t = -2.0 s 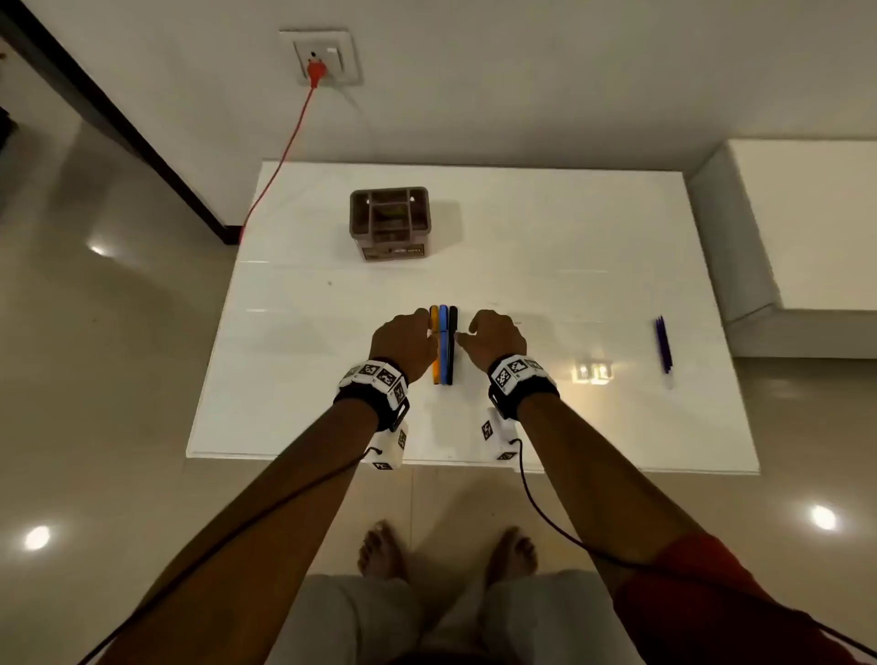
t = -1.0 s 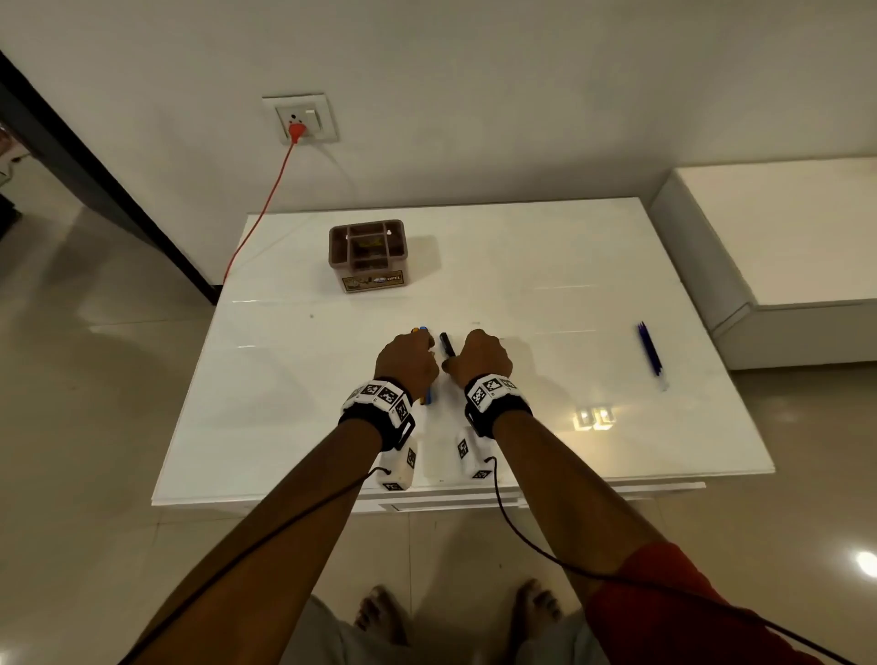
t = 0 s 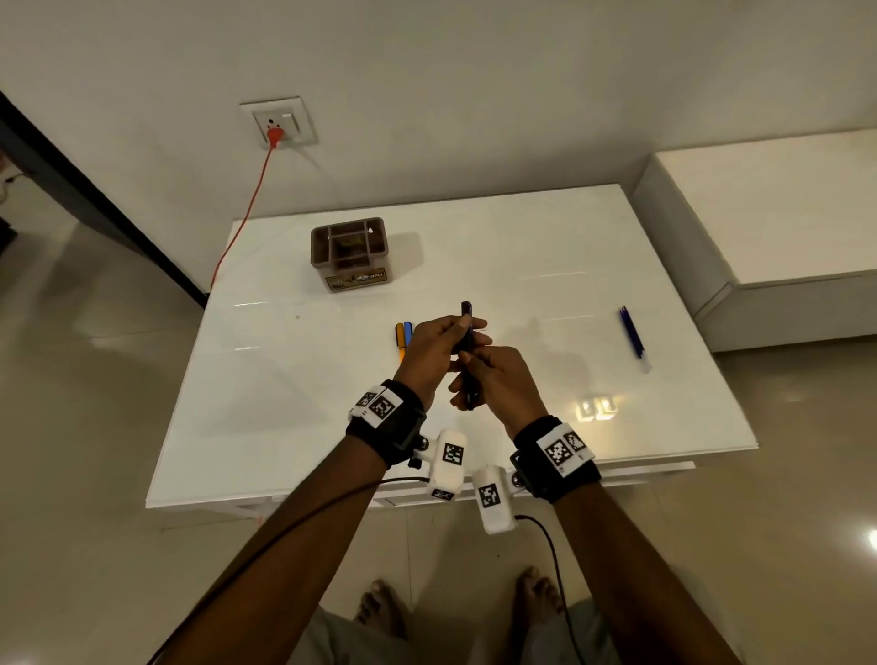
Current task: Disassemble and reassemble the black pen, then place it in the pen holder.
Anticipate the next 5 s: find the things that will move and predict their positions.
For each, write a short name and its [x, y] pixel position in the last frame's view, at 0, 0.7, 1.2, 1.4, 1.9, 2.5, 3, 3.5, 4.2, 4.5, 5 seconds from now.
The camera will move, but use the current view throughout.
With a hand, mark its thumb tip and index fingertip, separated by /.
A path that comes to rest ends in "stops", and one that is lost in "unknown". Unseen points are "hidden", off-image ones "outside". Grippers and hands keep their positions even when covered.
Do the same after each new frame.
black pen barrel: [469, 376] [505, 347] [514, 341] [513, 340] [482, 365] [479, 362] [481, 367] [489, 363] [494, 359] stops
black pen cap: [466, 318] [473, 289] [475, 306] stops
black pen's blue-tipped grip section: hidden [504, 318] [511, 320] [509, 321] [477, 322] [465, 323] [465, 329] [478, 323] [482, 319] [481, 316] [464, 308]
left hand: [464, 318]/[482, 327] [476, 284]/[478, 295] [485, 304]/[469, 316] [487, 303]/[469, 320] [474, 324]/[489, 325] [478, 322]/[473, 330] [471, 330]/[466, 329] [480, 327]/[483, 327] [484, 320]/[485, 322] [484, 316]/[482, 319] [469, 309]/[466, 315]
right hand: [468, 356]/[455, 371] [501, 344]/[496, 364] [509, 345]/[507, 363] [509, 344]/[506, 361] [478, 351]/[467, 366] [467, 364]/[475, 372] [463, 373]/[482, 376] [472, 367]/[495, 370] [473, 365]/[501, 368] [476, 363]/[499, 368] [498, 366]/[490, 348]

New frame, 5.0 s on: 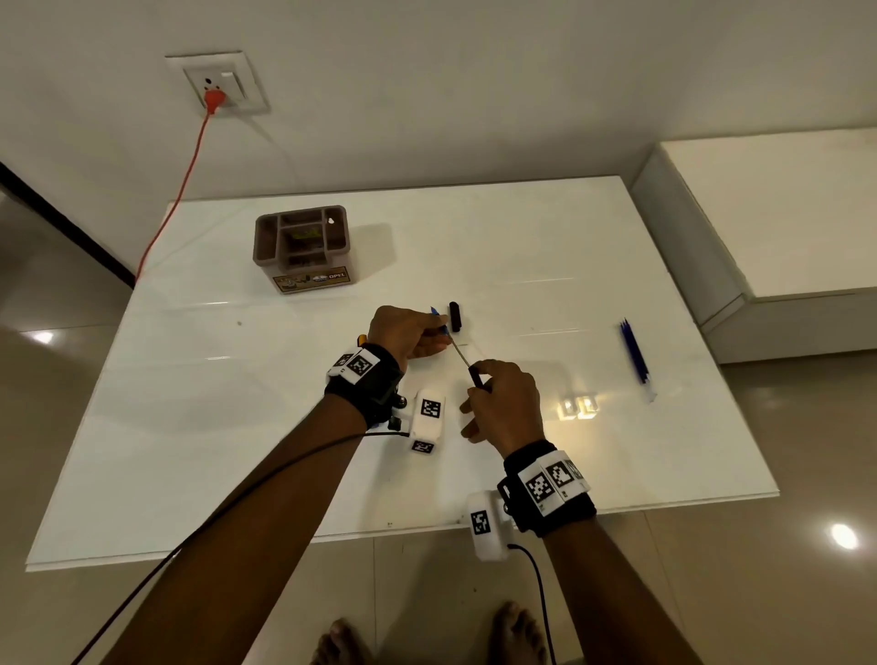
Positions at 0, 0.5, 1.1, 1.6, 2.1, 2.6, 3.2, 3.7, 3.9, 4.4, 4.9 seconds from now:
black pen barrel: [478, 381] [488, 370] [488, 387] [487, 402] [482, 406] [467, 399] [469, 403] [483, 411] [482, 409] [467, 410] [456, 402]
thin gray pen refill: [459, 350] [466, 350] [486, 330] [483, 324] [527, 287] stops
blue ink refill: hidden hidden hidden hidden hidden hidden hidden hidden [642, 345] [516, 315] [501, 315]
left hand: [445, 321]/[442, 327] [453, 325]/[446, 329] [453, 327]/[428, 329] [485, 401]/[470, 399] [485, 417]/[478, 408] [473, 409]/[462, 404] [477, 412]/[468, 401] [489, 421]/[481, 409] [489, 418]/[482, 407] [467, 414]/[471, 406] [456, 406]/[458, 397]
right hand: [479, 394]/[470, 371] [478, 364]/[473, 377] [496, 366]/[484, 373] [490, 357]/[475, 364] [524, 323]/[517, 327] [525, 299]/[540, 303] [633, 343]/[652, 340] [623, 353]/[642, 357] [628, 350]/[644, 355] [510, 333]/[509, 329] [496, 327]/[500, 326]

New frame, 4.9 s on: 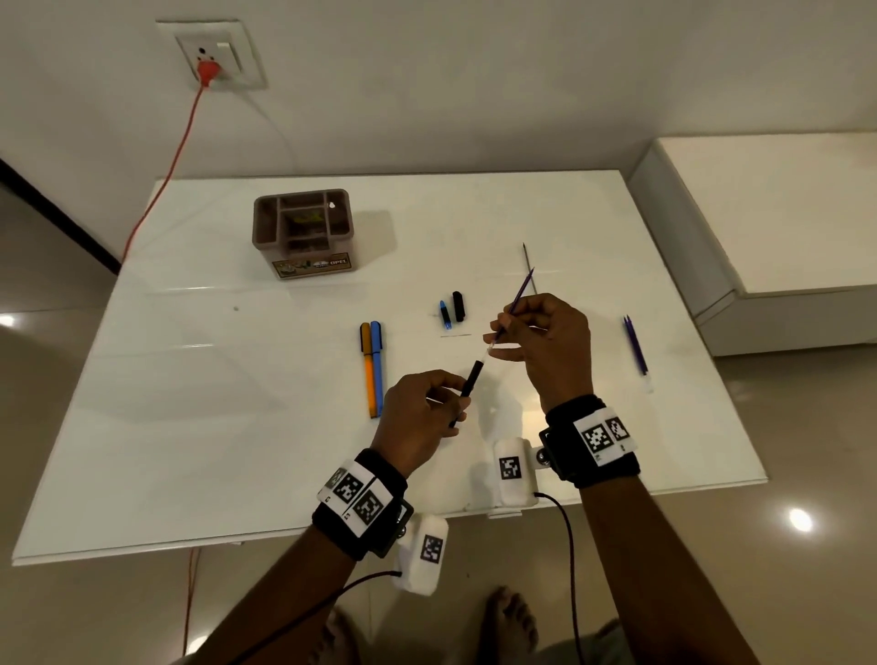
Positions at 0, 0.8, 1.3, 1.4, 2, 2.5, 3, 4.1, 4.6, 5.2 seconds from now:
black pen barrel: [465, 392] [458, 382] [441, 373] [433, 367] [420, 365] [450, 388] stops
black pen's blue-tipped grip section: [445, 314] [445, 314] [445, 314] [445, 314] [434, 320] [512, 319] [501, 314] [476, 342] [463, 336] [455, 332]
blue ink refill: [513, 306] [473, 338] [447, 327] [437, 323] [423, 318] [471, 345] [478, 349] hidden hidden hidden
left hand: [465, 396]/[466, 387] [457, 385]/[459, 378] [441, 372]/[445, 366] [433, 366]/[438, 360] [423, 358]/[423, 361] [456, 380]/[458, 381] [460, 385]/[463, 384] [453, 379]/[457, 373] stops
right hand: [507, 318]/[510, 317] [477, 320]/[472, 326] [469, 312]/[464, 322] [472, 318]/[466, 317] [433, 327]/[441, 313] [508, 324]/[511, 316] [501, 318]/[501, 313] [466, 336]/[487, 347] [455, 332]/[462, 343] [454, 333]/[462, 332]

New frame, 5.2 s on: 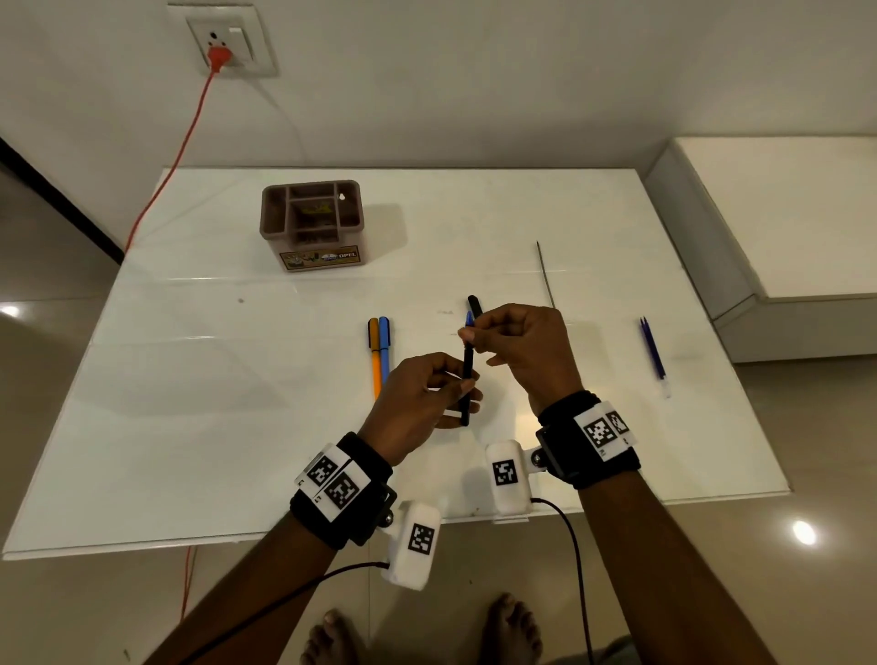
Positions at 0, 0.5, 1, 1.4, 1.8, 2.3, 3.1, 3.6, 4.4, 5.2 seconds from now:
black pen barrel: [466, 389] [467, 393] [468, 393] [462, 390] [462, 390] [451, 384] [438, 387] [439, 390] [441, 385] [430, 362]
black pen cap: [476, 307] [476, 307] [476, 307] [476, 307] [476, 307] [476, 307] [487, 299] [485, 299] [450, 319] [440, 296]
black pen's blue-tipped grip section: [469, 329] [471, 330] [473, 329] [463, 327] [460, 327] [448, 325] [448, 331] [455, 339] hidden hidden
left hand: [470, 377]/[471, 377] [471, 378]/[472, 378] [471, 380]/[472, 378] [467, 376]/[467, 376] [464, 377]/[464, 377] [454, 375]/[451, 376] [442, 375]/[444, 373] [443, 379]/[446, 375] [446, 371]/[450, 373] [432, 352]/[442, 350]
right hand: [467, 329]/[475, 329] [466, 334]/[476, 330] [463, 339]/[476, 332] [467, 331]/[461, 330] [462, 333]/[455, 328] [462, 318]/[463, 324] [493, 295]/[493, 290] [492, 297]/[492, 290] [450, 322]/[451, 300] [434, 313]/[442, 273]

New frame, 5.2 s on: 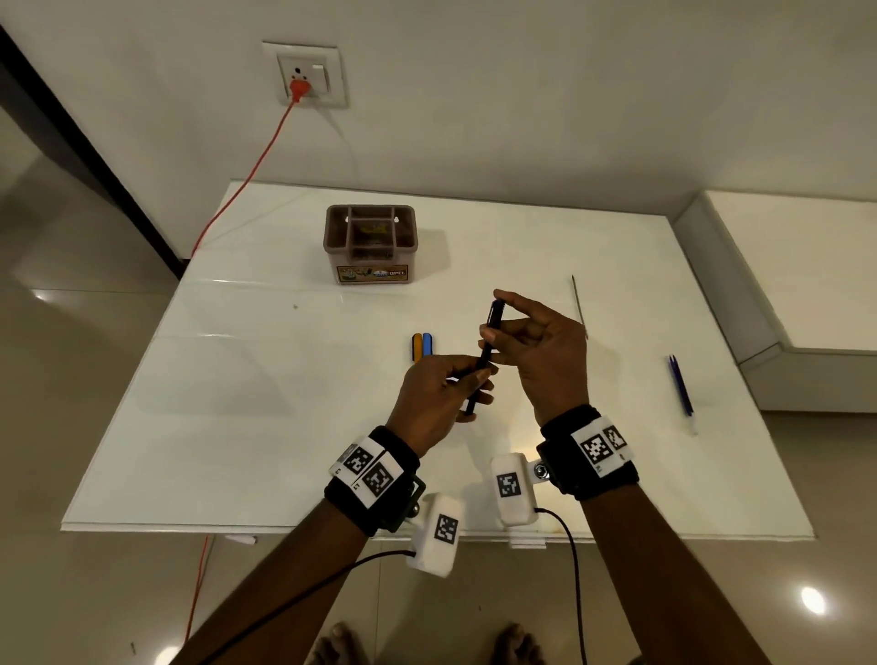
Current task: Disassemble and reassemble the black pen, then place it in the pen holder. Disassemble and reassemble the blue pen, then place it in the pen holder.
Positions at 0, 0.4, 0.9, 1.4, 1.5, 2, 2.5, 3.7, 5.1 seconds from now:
black pen barrel: [478, 378] [423, 276] [406, 227] stops
black pen cap: [493, 318] [442, 220] [410, 200] [401, 205] stops
blue pen barrel: [428, 386] [428, 386] [428, 386] [428, 386] [433, 396] [443, 396] [475, 472] [529, 440] [508, 429]
blue pen cap: [428, 344] [428, 344] [428, 344] [428, 344] [437, 345] [447, 336] [449, 403] [473, 367] [483, 376]
left hand: [482, 369]/[489, 369] [417, 336]/[411, 320] [419, 375]/[408, 358] [444, 356]/[420, 343] [445, 356]/[425, 344] [459, 339]/[453, 346] [448, 399]/[456, 394] [492, 368]/[461, 348] [515, 444]/[513, 430]
right hand: [488, 333]/[498, 297] [438, 233]/[448, 206] [408, 202]/[411, 192] [445, 292]/[447, 288] [439, 322]/[447, 322] [465, 347]/[459, 357] [462, 434]/[460, 451] [511, 403]/[518, 416] [505, 399]/[508, 397]

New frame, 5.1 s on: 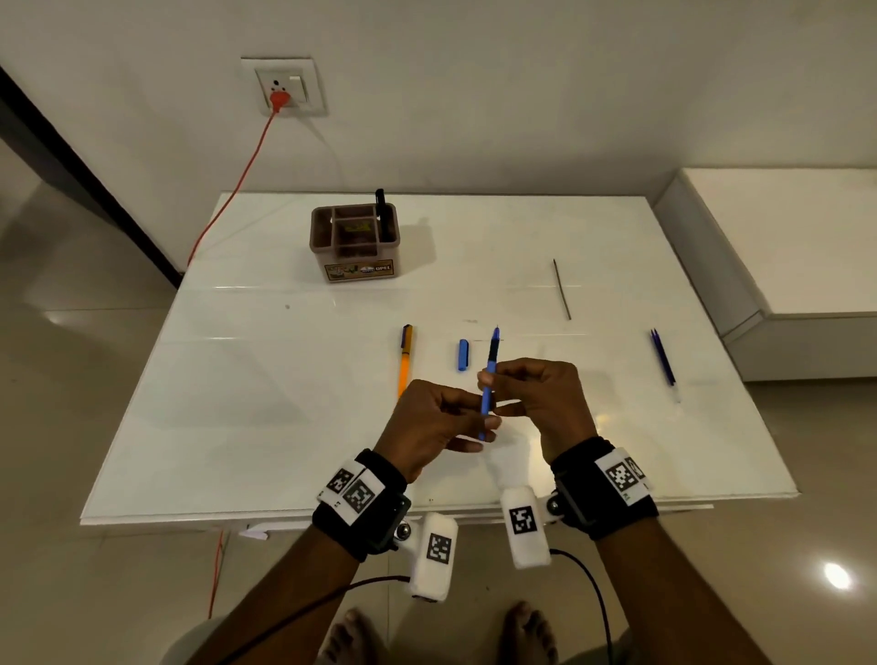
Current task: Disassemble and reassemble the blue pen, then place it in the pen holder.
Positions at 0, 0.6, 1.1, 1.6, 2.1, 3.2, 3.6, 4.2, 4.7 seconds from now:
blue pen barrel: [486, 402] [497, 401] [491, 396] [491, 402] [491, 401] [484, 401] [484, 401] [469, 414] [460, 415]
blue pen's blue-tipped grip section: [493, 346] [523, 349] [519, 349] [515, 354] [514, 351] [507, 345] [508, 342] [495, 341] [503, 340]
left hand: [495, 417]/[494, 405] [497, 417]/[507, 421] [488, 410]/[498, 407] [488, 412]/[499, 407] [486, 409]/[500, 408] [480, 406]/[492, 407] [478, 407]/[492, 409] [488, 391]/[495, 384] [472, 381]/[490, 401]
right hand: [483, 375]/[488, 373] [522, 337]/[510, 346] [511, 343]/[516, 339] [507, 346]/[515, 341] [503, 346]/[510, 339] [511, 350]/[508, 331] [504, 350]/[506, 331] [489, 351]/[494, 339] [496, 347]/[502, 339]

